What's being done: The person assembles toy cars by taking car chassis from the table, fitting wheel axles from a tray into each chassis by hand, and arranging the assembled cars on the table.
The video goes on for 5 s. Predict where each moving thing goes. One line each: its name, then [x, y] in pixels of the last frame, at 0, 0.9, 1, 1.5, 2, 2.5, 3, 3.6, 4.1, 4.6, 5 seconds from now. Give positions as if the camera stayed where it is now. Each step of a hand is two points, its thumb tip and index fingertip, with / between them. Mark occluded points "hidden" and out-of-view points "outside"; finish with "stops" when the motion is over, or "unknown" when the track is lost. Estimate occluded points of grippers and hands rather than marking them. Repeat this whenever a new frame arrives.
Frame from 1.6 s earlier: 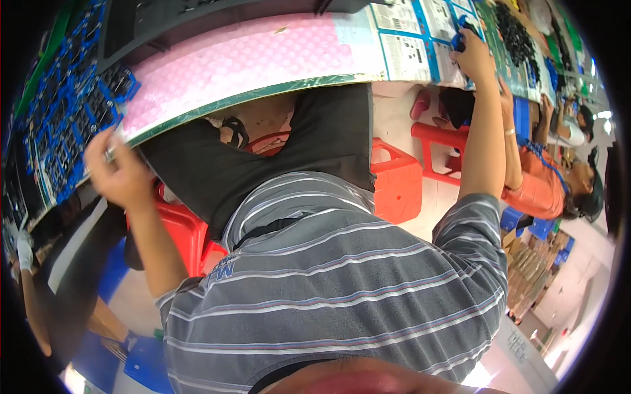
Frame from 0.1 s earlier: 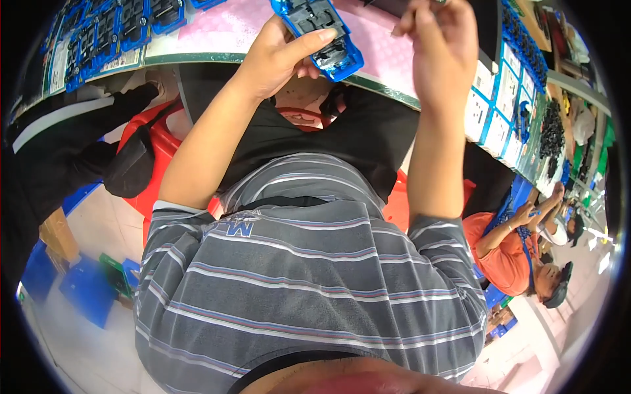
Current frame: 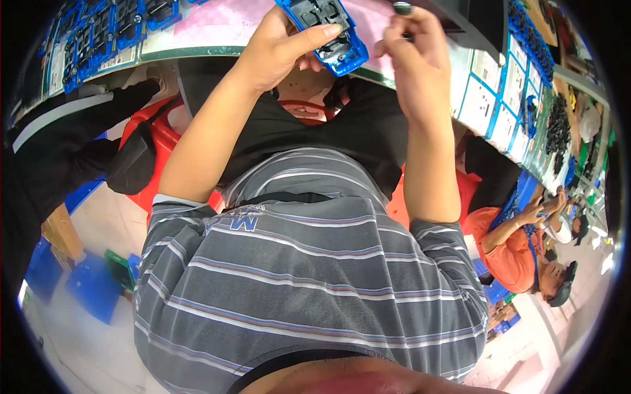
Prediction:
blue toy car chassis: [322, 28] [331, 34] [329, 34] [339, 38] [338, 40] [338, 40] [337, 31] [336, 31] [333, 20] [316, 14] [319, 13]
axle with two black wheels: [404, 22] [372, 43] [371, 45] [373, 47] [368, 44] [370, 44] [402, 33] [415, 43] [357, 41] [344, 36] [346, 33]
left hand: [336, 24]/[341, 7] [342, 36]/[350, 16] [344, 35]/[349, 14] [353, 50]/[353, 18] [346, 61]/[355, 32] [354, 50]/[354, 19] [341, 27]/[340, 18] [343, 26]/[342, 23] [335, 19]/[338, 12] [323, 12]/[335, 16] [325, 9]/[338, 17]
right hand: [400, 34]/[411, 19] [343, 53]/[354, 31] [342, 53]/[352, 32] [347, 57]/[354, 30] [347, 60]/[349, 29] [349, 60]/[347, 25] [389, 46]/[395, 23] [393, 58]/[416, 32] [345, 56]/[378, 14] outside outside

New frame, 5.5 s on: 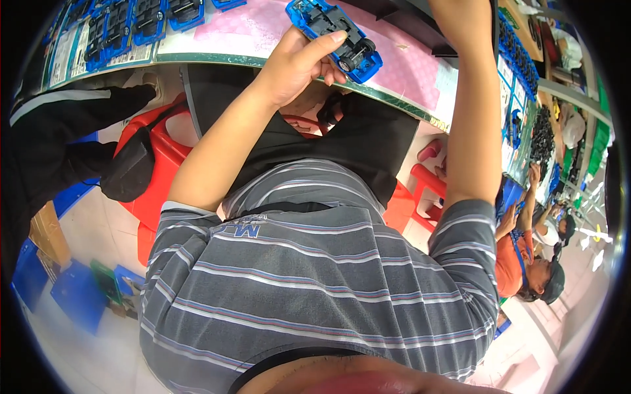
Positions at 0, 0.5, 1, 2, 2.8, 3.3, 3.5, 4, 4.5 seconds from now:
axle with two black wheels: [357, 55] hidden hidden [344, 53] stops
axle with two black wheels: hidden [330, 16] [331, 17] [377, 87] [359, 121] [353, 127] [350, 125] [330, 103] [308, 15]
left hand: [345, 36]/[350, 39] [348, 52]/[347, 48] [350, 51]/[346, 45] [349, 82]/[334, 28] [358, 116]/[361, 93] [361, 118]/[360, 96] [354, 111]/[355, 93] [333, 86]/[332, 75] [296, 54]/[298, 50]
right hand: outside [328, 26]/outside [331, 26]/[359, 1] [361, 107]/[396, 86] [367, 124]/[377, 96] [358, 115]/[369, 103] [356, 106]/[365, 100] [325, 132]/[345, 78] [307, 20]/outside

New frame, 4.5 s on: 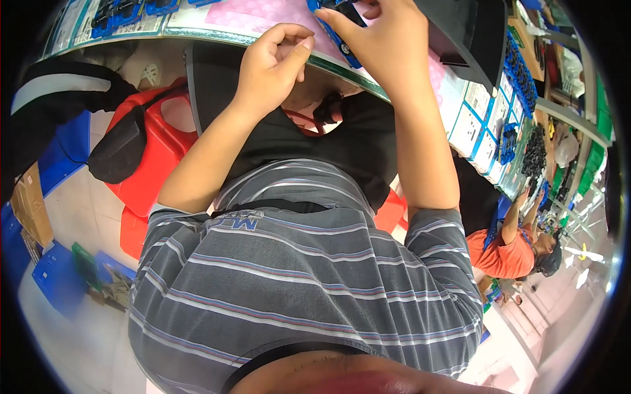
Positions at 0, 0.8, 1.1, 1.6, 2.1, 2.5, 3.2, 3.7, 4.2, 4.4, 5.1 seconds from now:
blue toy car chassis: [342, 22] [345, 30] [349, 30] [348, 30] [324, 41] [325, 52] [329, 67] [331, 72] [340, 77] stops
axle with two black wheels: [362, 47] [358, 47] [360, 48] [360, 48] [349, 61] [353, 70] [356, 86] [357, 89] [365, 95] [363, 94] [359, 97]
axle with two black wheels: [335, 5] hidden hidden hidden [299, 23] [295, 32] [300, 46] [296, 53] [305, 60] stops
left hand: [314, 43]/[314, 39] [313, 16]/outside [318, 9]/outside [327, 14]/outside [318, 38]/[321, 31] [327, 55]/[326, 46] [342, 81]/[343, 71] [342, 81]/[345, 75] [353, 89]/[354, 81] stops
right hand: [334, 10]/outside [337, 48]/[372, 25] [342, 51]/[374, 28] [343, 53]/[375, 30] [330, 87]/[375, 38] [360, 91]/[360, 57] [366, 95]/[361, 72] [370, 99]/[361, 74] [370, 101]/[367, 77] [370, 107]/[367, 78] [367, 108]/[364, 80]

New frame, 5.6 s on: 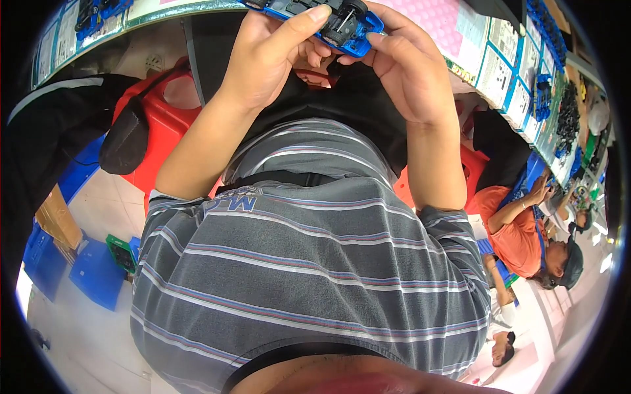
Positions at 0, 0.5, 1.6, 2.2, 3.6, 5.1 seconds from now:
blue toy car chassis: [315, 13] [294, 14] [304, 15] [308, 18] [331, 37] [321, 38]
axle with two black wheels: [345, 24] [329, 26] [333, 22] [337, 32] [348, 59] [341, 56]
axle with two black wheels: [258, 3] [246, 9] hidden [257, 7] hidden hidden
left hand: [313, 14]/[324, 9] [303, 17]/[309, 8] [293, 9]/[312, 7] [306, 15]/[316, 9] [303, 14]/[331, 19] [324, 50]/[329, 32]
right hand: [373, 35]/[351, 6] [344, 40]/[335, 3] [361, 25]/[337, 4] [352, 42]/[345, 10] [376, 28]/[356, 2] [348, 69]/[343, 27]

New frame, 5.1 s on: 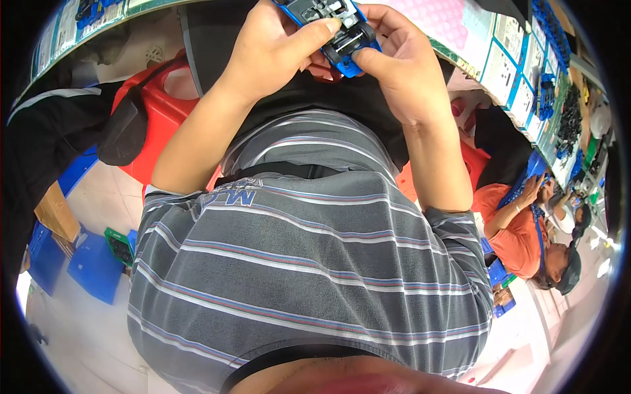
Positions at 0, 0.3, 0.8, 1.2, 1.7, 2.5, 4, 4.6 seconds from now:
blue toy car chassis: [330, 25] [324, 23] [331, 23] [333, 21] [326, 18] [332, 3] [427, 33] [544, 144]
axle with two black wheels: [350, 43] [344, 40] [351, 38] [351, 36] [346, 34] [359, 29] [455, 116] [530, 163]
left hand: [334, 35]/[339, 18] [319, 16]/[323, 8] [340, 16]/[334, 11] [343, 17]/[339, 10] [322, 12]/[322, 7] [340, 7]/outside [439, 35]/[435, 38] outside
right hand: [356, 58]/[352, 16] [348, 51]/[343, 17] [351, 50]/[348, 21] [350, 47]/[348, 23] [351, 55]/[346, 15] [346, 56]/[385, 9] [454, 73]/[435, 66] [545, 154]/[540, 157]

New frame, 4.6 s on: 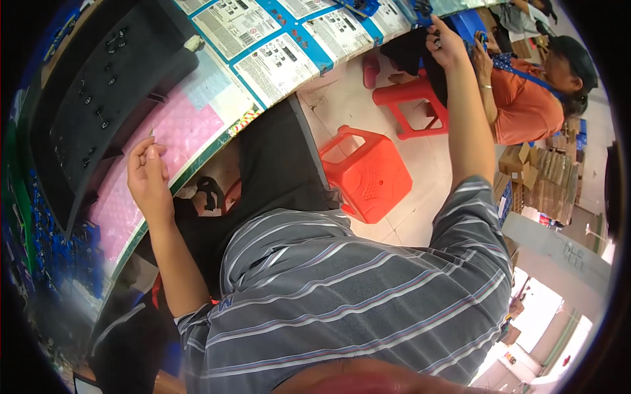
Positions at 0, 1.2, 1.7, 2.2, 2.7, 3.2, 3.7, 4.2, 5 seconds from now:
blue toy car chassis: [396, 4] [396, 4] [396, 4] outside [335, 17] [207, 162] [193, 165] [156, 234] [89, 303]
axle with two black wheels: [437, 40] [376, 4] [385, 3] [375, 8] [349, 28] [223, 167] [192, 206] [168, 240] hidden
axle with two black wheels: hidden hidden hidden hidden hidden [251, 159] [159, 214] [132, 243] hidden
left hand: [154, 149]/[155, 138] [170, 152]/[167, 145] [172, 153]/[172, 148] [174, 153]/[172, 148] [230, 161]/[228, 153] [206, 177]/[213, 166] [227, 199]/[221, 199] [149, 251]/[131, 224] [87, 307]/[89, 301]
right hand: [433, 16]/[435, 23] [367, 9]/outside [370, 4]/outside [359, 9]/outside [341, 34]/[361, 19] [248, 184]/[227, 148] [168, 236]/[139, 188] [196, 106]/[196, 88] [261, 54]/[264, 41]

